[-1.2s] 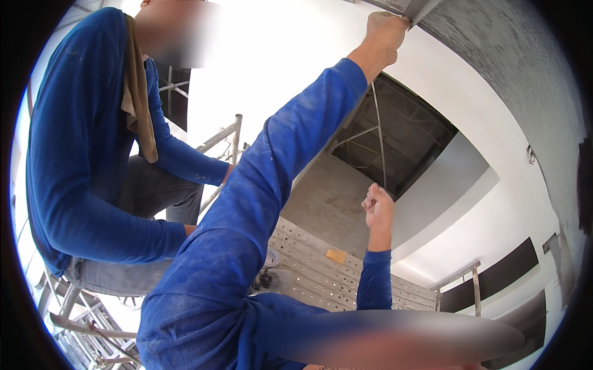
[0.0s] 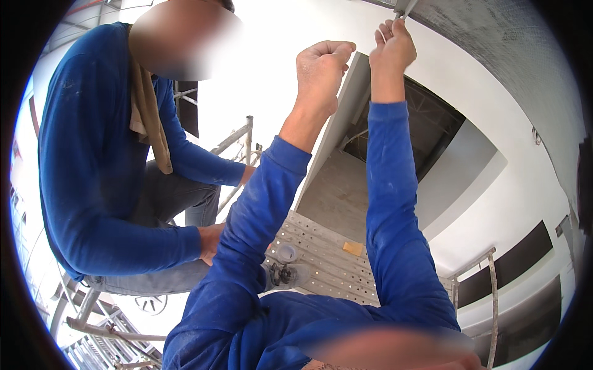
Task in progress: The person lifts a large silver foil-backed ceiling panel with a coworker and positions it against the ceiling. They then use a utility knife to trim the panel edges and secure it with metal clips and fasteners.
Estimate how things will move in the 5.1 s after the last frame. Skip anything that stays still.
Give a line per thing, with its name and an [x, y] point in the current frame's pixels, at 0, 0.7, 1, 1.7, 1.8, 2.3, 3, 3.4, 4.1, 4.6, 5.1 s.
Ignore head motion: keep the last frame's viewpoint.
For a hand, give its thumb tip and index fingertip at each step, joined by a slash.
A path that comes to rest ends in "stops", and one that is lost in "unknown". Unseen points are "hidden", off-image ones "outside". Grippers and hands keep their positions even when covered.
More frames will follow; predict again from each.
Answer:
grey metal strip: [405, 7] [407, 2] [405, 3] hidden hidden hidden hidden hidden hidden hidden outside
left hand: [351, 49]/[356, 50] [292, 159]/[297, 160] [295, 199]/[300, 197] [341, 214]/[339, 205] [360, 219]/[356, 208] [364, 249]/[364, 252] [331, 266]/[332, 280] [325, 282]/[324, 284] [296, 297]/[298, 305] [291, 301]/[292, 307] [248, 306]/[251, 307]
right hand: [399, 25]/[393, 23] [393, 16]/[389, 11] [391, 15]/[387, 10] [381, 122]/[375, 125] [384, 144]/[380, 144] [371, 212]/[373, 210] [358, 295]/[357, 294] [353, 295]/[354, 299] [334, 317]/[339, 320] [334, 318]/[336, 318] [322, 298]/[325, 296]

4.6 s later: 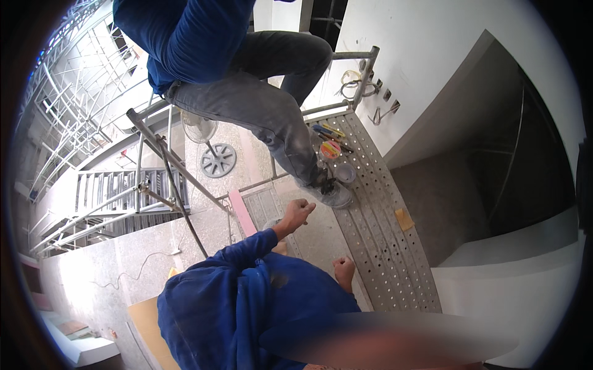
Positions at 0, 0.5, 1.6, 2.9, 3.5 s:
left hand: [312, 206]/[309, 213] [277, 187]/[279, 190] [326, 215]/[323, 217] [320, 223]/[319, 225] [308, 210]/[308, 213]
right hand: [335, 262]/[337, 265] [341, 234]/[345, 236] [479, 286]/[475, 287] unknown

